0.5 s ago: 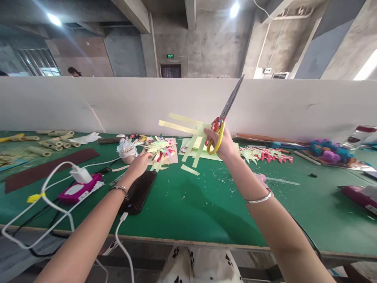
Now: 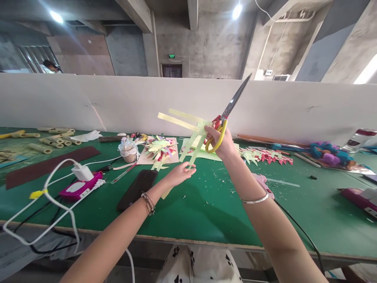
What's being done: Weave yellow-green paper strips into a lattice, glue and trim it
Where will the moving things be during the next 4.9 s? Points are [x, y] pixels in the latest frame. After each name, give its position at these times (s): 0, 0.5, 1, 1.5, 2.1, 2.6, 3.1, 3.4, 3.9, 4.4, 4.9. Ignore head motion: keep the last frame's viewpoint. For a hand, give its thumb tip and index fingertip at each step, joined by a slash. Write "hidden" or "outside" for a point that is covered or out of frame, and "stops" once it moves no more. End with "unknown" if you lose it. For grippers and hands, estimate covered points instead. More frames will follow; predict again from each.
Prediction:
scissors with yellow and red handles: [223, 119] [255, 125] [237, 158] [232, 160] [221, 152] [222, 151] [215, 163] [212, 169] stops
yellow-green paper strip lattice: [199, 130] [223, 135] [215, 170] [211, 172] [206, 166] [204, 163] [187, 139] [181, 137] [181, 139] [182, 140] [185, 143]
short yellow-green paper strip: [190, 168] [159, 141] [153, 126] [162, 148] hidden hidden hidden hidden hidden hidden hidden
left hand: [197, 169]/[196, 169] [167, 138]/[168, 144] [160, 122]/[161, 123] [160, 150]/[163, 138] [187, 163]/[186, 161] [200, 171]/[200, 177] [188, 141]/[187, 143] [181, 139]/[181, 142] [180, 141]/[179, 143] [181, 143]/[183, 144] [183, 145]/[186, 146]
right hand: [204, 127]/[214, 130] [228, 134]/[238, 137] [221, 166]/[227, 171] [217, 169]/[223, 172] [209, 162]/[219, 162] [208, 160]/[216, 161] unknown

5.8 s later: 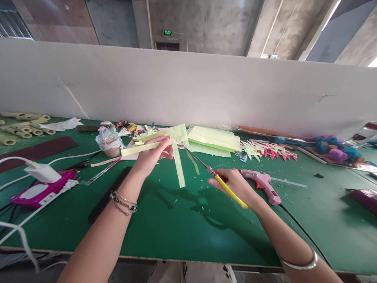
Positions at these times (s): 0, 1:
thin yellow-green paper offcut: [194, 163] [175, 177]
right hand: [207, 181]/[225, 184] [205, 189]/[217, 189]

